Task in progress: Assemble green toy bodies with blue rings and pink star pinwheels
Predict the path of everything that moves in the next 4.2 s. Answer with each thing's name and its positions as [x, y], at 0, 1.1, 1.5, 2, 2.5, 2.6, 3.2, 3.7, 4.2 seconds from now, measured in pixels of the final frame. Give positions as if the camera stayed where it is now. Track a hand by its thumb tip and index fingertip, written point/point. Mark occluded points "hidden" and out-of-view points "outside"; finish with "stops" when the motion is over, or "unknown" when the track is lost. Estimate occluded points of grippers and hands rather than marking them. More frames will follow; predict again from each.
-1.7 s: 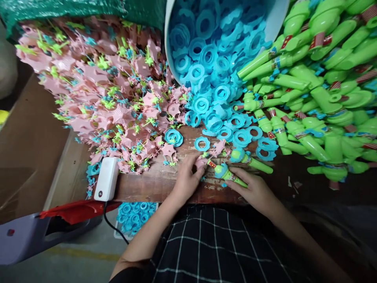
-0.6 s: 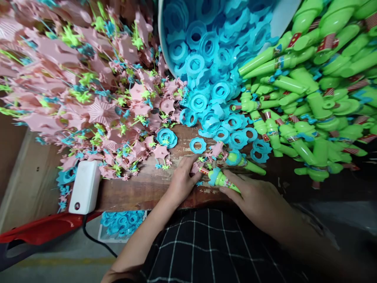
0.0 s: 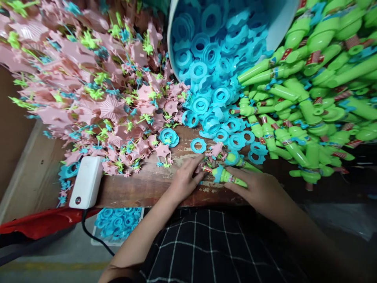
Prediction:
green toy body with blue ring: [227, 176] [240, 174] stops
pink star pinwheel: [202, 167] [216, 159] stops
green toy body: hidden [252, 106] [213, 174] [202, 179] [205, 178] [206, 179] [210, 175] [212, 179] [207, 176]
blue ring: [199, 145] [196, 148] [192, 162] [195, 174] [198, 175] [200, 175] [205, 171] [205, 176] [199, 174]
pink star pinwheel: [163, 150] [163, 150] [163, 150] [168, 154] [174, 158] [175, 158] [185, 168] [188, 168] [188, 169]
left hand: [204, 170]/[206, 154] [202, 153]/[198, 144] [182, 150]/[193, 142] [174, 152]/[170, 139] [174, 163]/[170, 149] [175, 162]/[170, 150] [185, 171]/[185, 159] [190, 172]/[192, 159] [190, 172]/[192, 158]
right hand: [228, 180]/[224, 167] [253, 109]/[249, 102] [213, 181]/[211, 164] [201, 182]/[198, 178] [204, 183]/[198, 174] [206, 184]/[199, 175] [211, 180]/[206, 170] [212, 185]/[208, 174] [212, 180]/[210, 174]

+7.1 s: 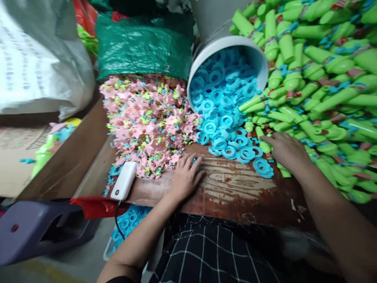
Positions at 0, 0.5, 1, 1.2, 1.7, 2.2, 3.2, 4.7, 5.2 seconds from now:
green toy body: [270, 149] [252, 162] [231, 177] [222, 183] [221, 194] [228, 186] [232, 185] [222, 179] [239, 172]
blue ring: [193, 160] [190, 166] [185, 166] [199, 169] [211, 179] [221, 174] [227, 179] [216, 176] [230, 167]
pink star pinwheel: hidden hidden hidden hidden hidden hidden [206, 167] [208, 174] [215, 160]
left hand: [202, 172]/[201, 158] [200, 179]/[198, 168] [188, 164]/[190, 154] [189, 159]/[199, 157] [208, 167]/[210, 155] [182, 118]/[189, 112] [208, 167]/[207, 152] [209, 176]/[212, 163] [195, 163]/[190, 150]

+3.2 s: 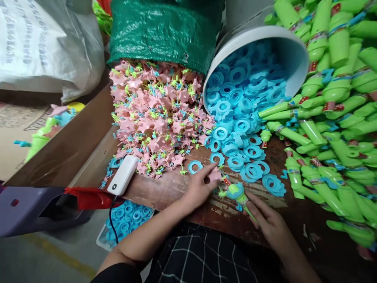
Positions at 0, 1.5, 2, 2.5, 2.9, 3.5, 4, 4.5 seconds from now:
green toy body: [240, 198] [232, 192] [251, 186] stops
blue ring: [236, 191] [226, 188] [242, 179] stops
pink star pinwheel: [215, 175] [215, 181] [225, 167] stops
green toy body: hidden hidden hidden hidden hidden [228, 202] [226, 188] [230, 189]
blue ring: [195, 167] [195, 167] [195, 161] [202, 168] [208, 172] [220, 188] [219, 181] [224, 181]
left hand: [217, 175]/[218, 158] [216, 184]/[221, 170] [202, 167]/[198, 153] [205, 171]/[206, 159] [207, 168]/[207, 159] [214, 180]/[216, 164] [193, 179]/[199, 173] [196, 164]/[197, 154]
right hand: [244, 202]/[239, 191] [236, 194]/[235, 191] [316, 174]/[316, 170] [298, 170]/[300, 162] [287, 161]/[293, 152] [228, 193]/[221, 195] [224, 190]/[221, 184] [230, 192]/[228, 184]

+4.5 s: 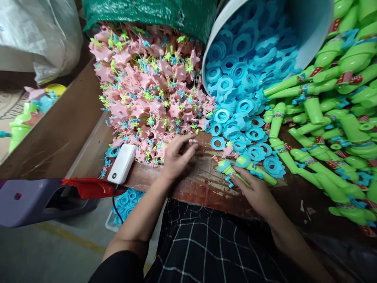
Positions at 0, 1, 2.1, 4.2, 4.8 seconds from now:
green toy body: [232, 172] [240, 186] [236, 186] [244, 173] [244, 173]
blue ring: [225, 166] [233, 181] [229, 182] [237, 167] [237, 167]
pink star pinwheel: hidden [209, 162] [210, 170] hidden [221, 156]
green toy body: hidden hidden hidden [220, 188] [231, 182]
blue ring: hidden hidden hidden [212, 178] [224, 176]
left hand: [197, 149]/[198, 138] [215, 171]/[211, 162] [213, 174]/[218, 163] unknown
right hand: [232, 175]/[229, 168] [241, 188]/[238, 180] [237, 188]/[232, 179] [222, 184]/[217, 197] [232, 186]/[229, 176]

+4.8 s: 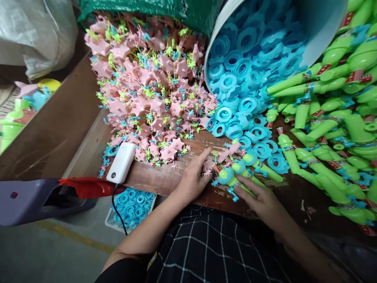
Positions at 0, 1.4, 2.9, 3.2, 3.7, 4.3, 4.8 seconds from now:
pink star pinwheel: [208, 166] [210, 175] hidden hidden hidden hidden hidden
green toy body: hidden hidden [304, 155] [308, 160] [247, 189] [231, 181] [228, 183]
blue ring: hidden hidden hidden [226, 152] [218, 151] [210, 158] [218, 172]
left hand: [209, 169]/[212, 152] [217, 184]/[217, 159] [237, 139]/[245, 130] [232, 168]/[235, 160] [221, 155]/[227, 145] [210, 147]/[213, 147] [196, 153]/[189, 138]
right hand: [235, 186]/[231, 175] [236, 188]/[236, 181] unknown

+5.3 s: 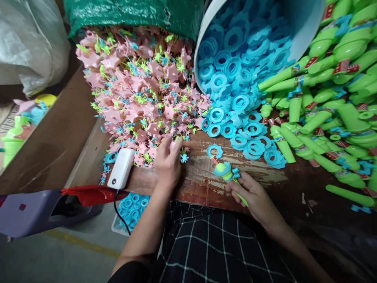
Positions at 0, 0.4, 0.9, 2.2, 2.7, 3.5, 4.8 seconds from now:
green toy body: [230, 178] [232, 181] [238, 182] [212, 166] [240, 178] stops
blue ring: [223, 170] [226, 172] [231, 176] [205, 163] [229, 173] stops
pink star pinwheel: [176, 146] [155, 135] [210, 165] [203, 165] [212, 166] stops
green toy body: hidden hidden hidden hidden [293, 139] [217, 176] [218, 181]
blue ring: [214, 152] [214, 152] [214, 152] [214, 152] [214, 144] [190, 150] [210, 176]
left hand: [174, 151]/[180, 138] [158, 135]/[155, 121] [216, 172]/[214, 153] [211, 170]/[215, 152] [208, 151]/[216, 147] [181, 141]/[190, 134] [192, 161]/[197, 153]
right hand: [228, 181]/[229, 183] [231, 182]/[232, 185] [238, 189]/[237, 179] [234, 173]/[230, 176] [295, 142]/[295, 132] [223, 185]/[222, 171] [216, 186]/[216, 184]

